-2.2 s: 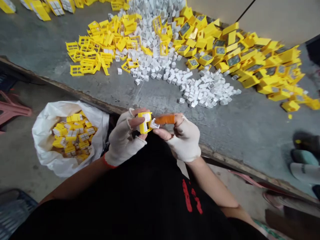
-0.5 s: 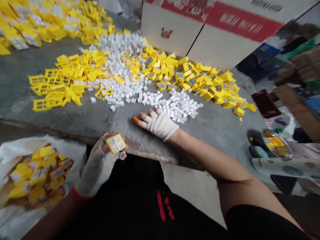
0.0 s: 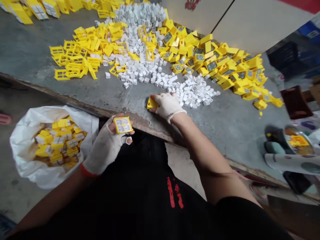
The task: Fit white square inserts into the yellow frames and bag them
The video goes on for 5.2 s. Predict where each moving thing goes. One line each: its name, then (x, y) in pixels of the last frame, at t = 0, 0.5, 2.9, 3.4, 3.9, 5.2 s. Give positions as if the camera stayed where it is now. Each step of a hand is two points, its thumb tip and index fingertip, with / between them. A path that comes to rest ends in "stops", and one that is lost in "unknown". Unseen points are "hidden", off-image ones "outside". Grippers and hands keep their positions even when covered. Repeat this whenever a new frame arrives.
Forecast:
yellow four-pane frame: (123, 125) (136, 131) hidden hidden hidden hidden
yellow four-pane frame: hidden hidden (133, 53) (130, 129) hidden (147, 120)
yellow plastic housing: (152, 103) (147, 127) hidden hidden hidden hidden
left hand: (120, 119)/(123, 116) (139, 126)/(143, 121) (78, 130)/(78, 125) (136, 135)/(131, 116) unknown
right hand: (151, 109)/(151, 98) (143, 141)/(139, 116) (132, 65)/(131, 65) unknown

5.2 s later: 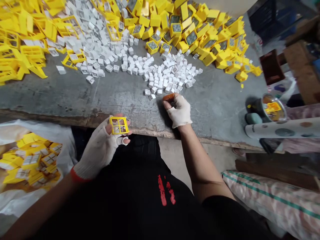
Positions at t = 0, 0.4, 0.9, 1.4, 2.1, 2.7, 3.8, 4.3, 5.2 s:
yellow four-pane frame: (119, 125) (119, 123) (128, 138) (114, 128) (96, 133) (88, 132) (86, 137) (76, 128) (93, 120)
white square insert: hidden hidden hidden hidden hidden (108, 96) (99, 128) (77, 124) hidden
left hand: (118, 122)/(121, 117) (115, 118)/(122, 116) (126, 136)/(132, 128) (108, 125)/(118, 120) (88, 132)/(99, 125) (78, 130)/(91, 124) (75, 135)/(93, 129) (64, 124)/(77, 119) (91, 116)/(97, 115)
right hand: (164, 103)/(160, 101) (152, 101)/(148, 99) (125, 139)/(124, 136) (145, 92)/(146, 87) (118, 101)/(113, 98) (104, 100)/(105, 93) (100, 135)/(100, 135) (104, 91)/(102, 87) (110, 130)/(104, 128)

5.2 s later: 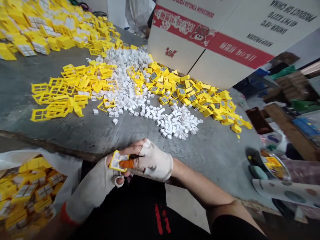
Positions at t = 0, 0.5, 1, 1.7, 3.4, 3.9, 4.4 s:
yellow four-pane frame: (119, 161) (119, 154) (126, 185) (126, 182) (110, 207) hidden hidden
yellow plastic housing: hidden (162, 99) (151, 140) (145, 150) (118, 203) hidden hidden
left hand: (120, 158)/(122, 155) (115, 151)/(118, 148) (124, 186)/(128, 172) (123, 184)/(126, 165) (117, 182)/(125, 167) unknown
right hand: (128, 171)/(123, 166) (161, 101)/(164, 96) (146, 134)/(147, 135) (144, 159)/(136, 142) (117, 208)/(120, 178) unknown

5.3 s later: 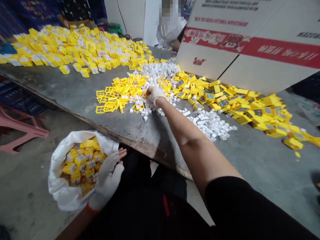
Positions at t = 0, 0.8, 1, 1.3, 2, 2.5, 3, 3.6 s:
yellow four-pane frame: hidden (143, 94) (150, 89) (156, 160) (142, 172) (139, 159) (157, 162) (157, 168)
yellow four-pane frame: hidden hidden hidden hidden hidden (165, 122) (177, 135) (177, 135)
yellow four-pane frame: hidden hidden hidden hidden hidden (163, 116) (174, 126) (174, 126)
left hand: (119, 161)/(127, 155) (118, 163)/(126, 156) (122, 155)/(127, 147) (160, 158)/(161, 153) (145, 167)/(145, 163) (139, 154)/(141, 151) (159, 159)/(157, 156) (160, 162)/(159, 161)
right hand: (148, 97)/(145, 96) (145, 95)/(142, 93) (150, 95)/(145, 93) (157, 151)/(154, 151) (143, 124)/(141, 116) (166, 127)/(161, 118) (193, 140)/(188, 134) (185, 146)/(184, 139)

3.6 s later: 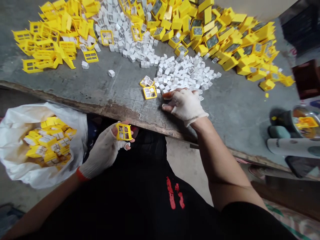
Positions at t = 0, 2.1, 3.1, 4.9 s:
yellow four-pane frame: (124, 132) (125, 136) (100, 126) (97, 121)
yellow four-pane frame: (147, 83) (147, 83) (124, 95) (127, 97)
left hand: (125, 125)/(128, 125) (123, 133)/(128, 126) (93, 120)/(104, 117) (85, 110)/(101, 113)
right hand: (161, 105)/(161, 97) (150, 89)/(146, 74) (117, 99)/(110, 89) (84, 114)/(93, 114)

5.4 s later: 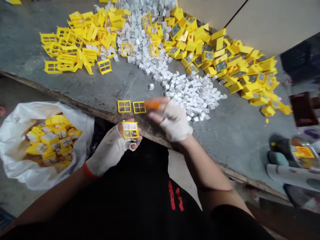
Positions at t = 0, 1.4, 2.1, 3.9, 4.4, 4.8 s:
yellow four-pane frame: (130, 130) (152, 138) (149, 138) hidden (145, 120) (140, 136)
yellow plastic housing: hidden hidden hidden (249, 72) (177, 103) (168, 124)
left hand: (128, 123)/(134, 122) (151, 135)/(154, 132) (149, 132)/(150, 130) unknown
right hand: (147, 112)/(140, 108) (180, 138)/(174, 126) (174, 121)/(169, 116) (242, 72)/(242, 70) (183, 105)/(180, 97) (175, 128)/(174, 118)

